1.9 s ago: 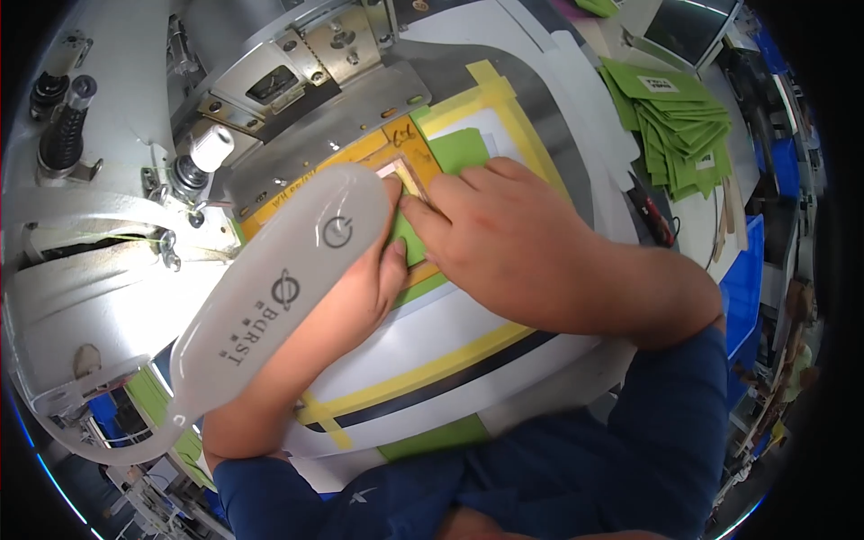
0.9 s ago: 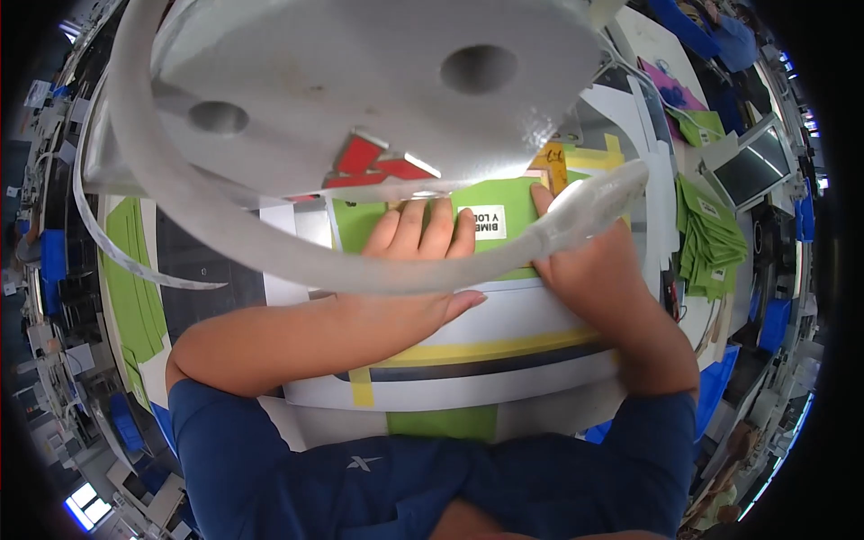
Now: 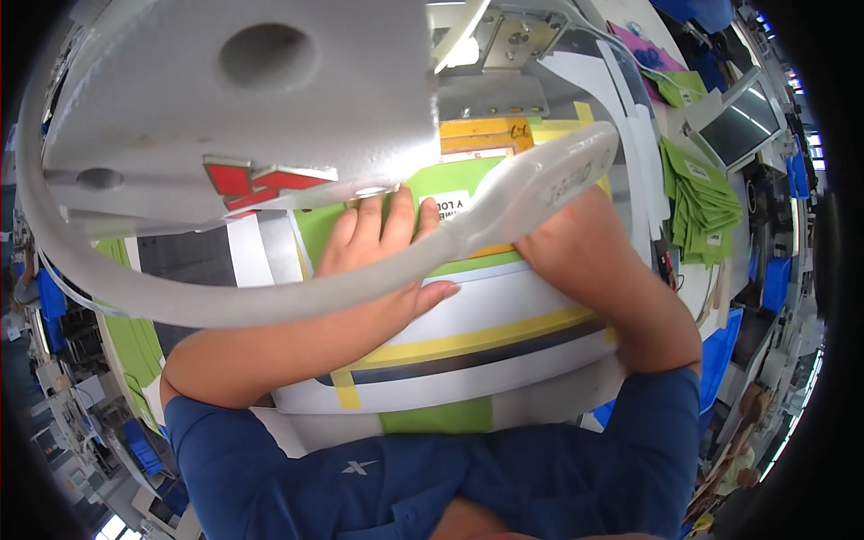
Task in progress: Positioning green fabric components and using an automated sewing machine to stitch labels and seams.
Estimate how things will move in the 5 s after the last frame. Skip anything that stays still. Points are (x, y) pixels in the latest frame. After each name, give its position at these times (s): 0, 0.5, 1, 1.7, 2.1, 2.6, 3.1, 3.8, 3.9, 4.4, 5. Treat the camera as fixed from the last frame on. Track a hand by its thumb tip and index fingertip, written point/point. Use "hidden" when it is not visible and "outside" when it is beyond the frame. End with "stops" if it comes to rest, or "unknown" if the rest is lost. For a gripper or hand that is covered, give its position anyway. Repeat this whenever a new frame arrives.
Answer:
green fabric panel with white label: (421, 216) (400, 218) (369, 227) (346, 228) (349, 224) (349, 226) (339, 232) (331, 221) (326, 217) (397, 114) (348, 139)
left hand: (442, 290)/(429, 217) (396, 285)/(402, 230) (363, 299)/(355, 224) (340, 253)/(340, 206) (362, 243)/(359, 193) (370, 249)/(360, 196) (363, 251)/(352, 195) (348, 246)/(331, 198) (340, 241)/(324, 194) (328, 195)/(299, 164) (321, 193)/(303, 156)
right hand: (510, 224)/(516, 205) (505, 227)/(509, 224) (467, 235)/(461, 233) (419, 236)/(410, 203) (422, 314)/(431, 285) (446, 308)/(432, 285) (431, 309)/(447, 295) (441, 310)/(414, 283) (439, 307)/(410, 279) (444, 302)/(396, 237) (439, 290)/(401, 231)

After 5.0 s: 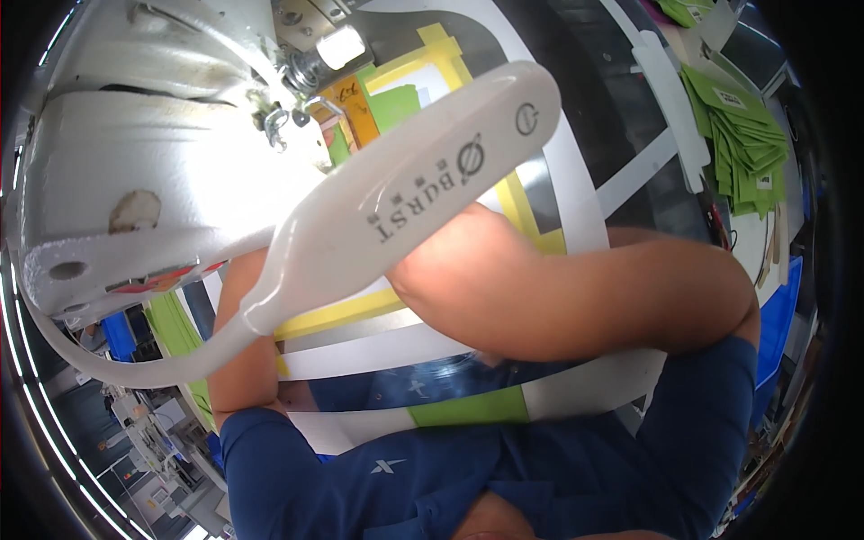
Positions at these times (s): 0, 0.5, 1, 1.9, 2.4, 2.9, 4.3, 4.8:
green fabric panel with white label: (344, 146) (339, 211) (390, 152) (294, 241) (272, 281) (219, 443) hidden hidden
left hand: (329, 205)/(306, 173) (286, 197)/(283, 182) (281, 171)/(268, 151) (240, 287)/(219, 267) (256, 290)/(252, 296) (225, 466)/(233, 467) (453, 290)/(428, 228) (372, 274)/(377, 232)
right hand: (456, 285)/(404, 231) (479, 294)/(429, 235) (473, 327)/(457, 303) (471, 335)/(468, 297) (463, 334)/(472, 296) (475, 308)/(473, 284) (477, 258)/(508, 247) (530, 210)/(528, 200)

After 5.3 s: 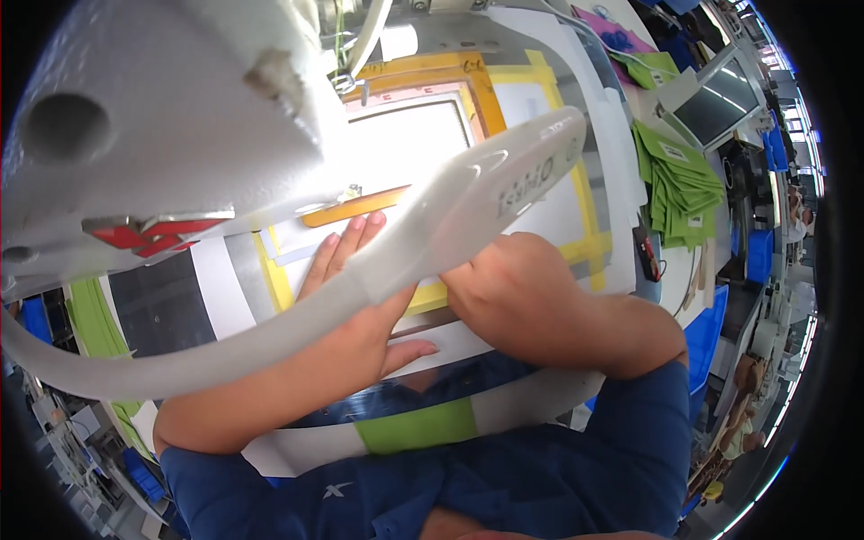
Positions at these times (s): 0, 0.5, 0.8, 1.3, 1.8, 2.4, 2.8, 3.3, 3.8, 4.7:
plain green fabric panel: (101, 331) (101, 331) (101, 331) (101, 331) (101, 331) (101, 331) (101, 331) (106, 336) (105, 337) (186, 253)
left hand: (417, 348)/(419, 253) (426, 342)/(423, 240) (426, 345)/(428, 233) (439, 336)/(440, 229) (442, 333)/(439, 228) (447, 336)/(444, 228) (326, 345)/(290, 270) (105, 321)/(99, 314) (105, 328)/(98, 311) (257, 345)/(222, 287)
right hand: (462, 287)/(458, 264) (469, 284)/(461, 254) (461, 293)/(460, 265) (460, 299)/(458, 259) (461, 276)/(473, 258) (486, 211)/(503, 220) (412, 214)/(417, 208) (445, 251)/(487, 221) (459, 310)/(495, 255) (381, 337)/(382, 302)

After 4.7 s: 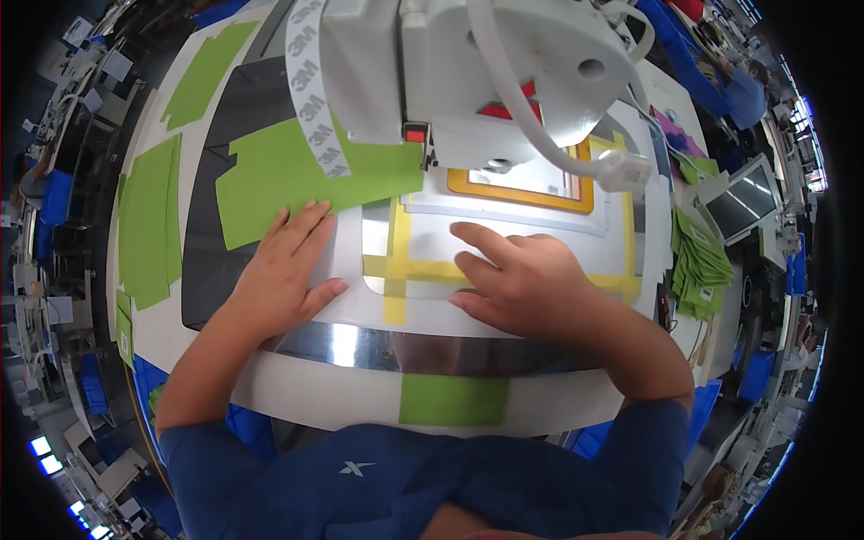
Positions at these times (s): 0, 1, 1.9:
plain green fabric panel: (313, 173) (325, 172) (486, 169)
left hand: (331, 282)/(328, 218) (333, 277)/(318, 212) (382, 265)/(361, 192)
right hand: (465, 300)/(477, 271) (446, 278)/(457, 227) (551, 272)/(568, 245)

